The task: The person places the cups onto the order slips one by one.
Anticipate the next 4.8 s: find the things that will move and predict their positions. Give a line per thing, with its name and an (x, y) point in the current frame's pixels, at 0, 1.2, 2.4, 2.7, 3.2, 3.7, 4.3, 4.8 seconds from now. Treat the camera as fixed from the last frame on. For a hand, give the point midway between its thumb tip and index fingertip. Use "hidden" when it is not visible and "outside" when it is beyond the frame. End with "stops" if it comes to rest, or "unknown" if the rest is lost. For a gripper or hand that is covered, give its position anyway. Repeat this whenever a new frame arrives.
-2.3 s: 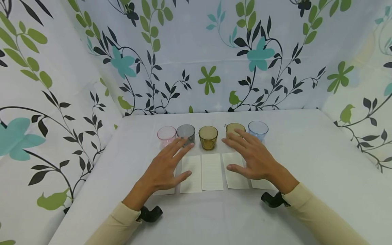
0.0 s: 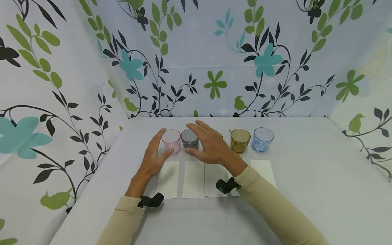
pink glass cup: (171, 141) (171, 141) (171, 141) (170, 140) (170, 137) (170, 140) (167, 150) (167, 158)
left hand: (166, 139) (156, 135) (155, 136) (155, 136) (156, 136) (153, 137) (151, 143) (151, 148)
right hand: (184, 137) (169, 133) (168, 137) (169, 136) (167, 133) (166, 137) (163, 148) (162, 155)

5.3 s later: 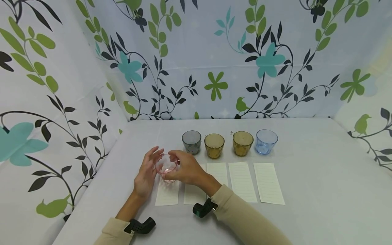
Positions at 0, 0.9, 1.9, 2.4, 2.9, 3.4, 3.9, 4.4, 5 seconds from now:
left hand: (152, 154) (157, 157) (164, 162) stops
right hand: (163, 164) (165, 164) (187, 144) (187, 138) (187, 132) (188, 133) (188, 135) stops

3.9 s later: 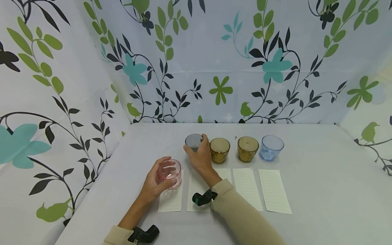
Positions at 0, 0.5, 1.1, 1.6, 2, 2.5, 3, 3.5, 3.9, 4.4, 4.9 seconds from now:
gray glass cup: (194, 144) (194, 145) (193, 147) (196, 152) (201, 157) (201, 164) (198, 169) (198, 173) stops
right hand: (192, 139) (191, 140) (190, 141) (192, 145) (197, 149) (195, 157) (193, 162) (193, 167) (193, 169) (193, 166) (202, 158)

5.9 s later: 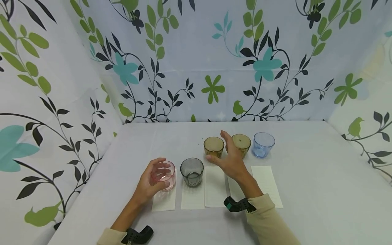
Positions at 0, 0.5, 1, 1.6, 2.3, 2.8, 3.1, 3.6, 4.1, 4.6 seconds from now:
amber glass cup: (214, 148) (214, 149) (213, 149) (217, 145) (221, 145) (217, 154) (217, 157) (216, 167) (216, 171) (216, 171)
right hand: (211, 143) (214, 143) (211, 144) (215, 140) (218, 142) (214, 150) (214, 154) (213, 163) (213, 168) (213, 170)

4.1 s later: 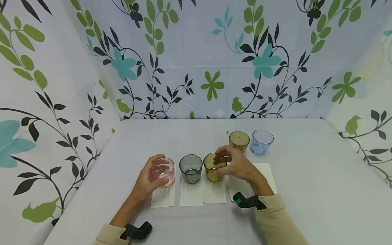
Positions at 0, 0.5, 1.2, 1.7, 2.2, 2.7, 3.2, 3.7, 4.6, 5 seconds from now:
amber glass cup: (239, 142) (239, 142) (239, 142) (239, 142) (239, 142) (235, 144) (234, 143) (234, 144) (239, 146) (240, 150)
right hand: (211, 164) (212, 166) (219, 139) (224, 130) (226, 130) (226, 132) (227, 135) (226, 136) (231, 138) (232, 143)

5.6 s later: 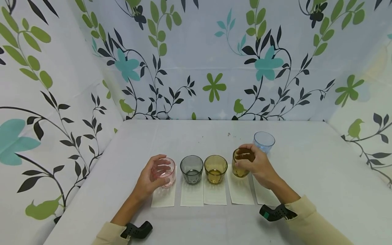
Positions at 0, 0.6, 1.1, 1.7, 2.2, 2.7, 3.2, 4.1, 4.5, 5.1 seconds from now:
amber glass cup: (243, 162) (240, 169) stops
right hand: (234, 156) (232, 164) (230, 167) (230, 167) (230, 164) (238, 151) (251, 139) (253, 129) (253, 129) (253, 132)

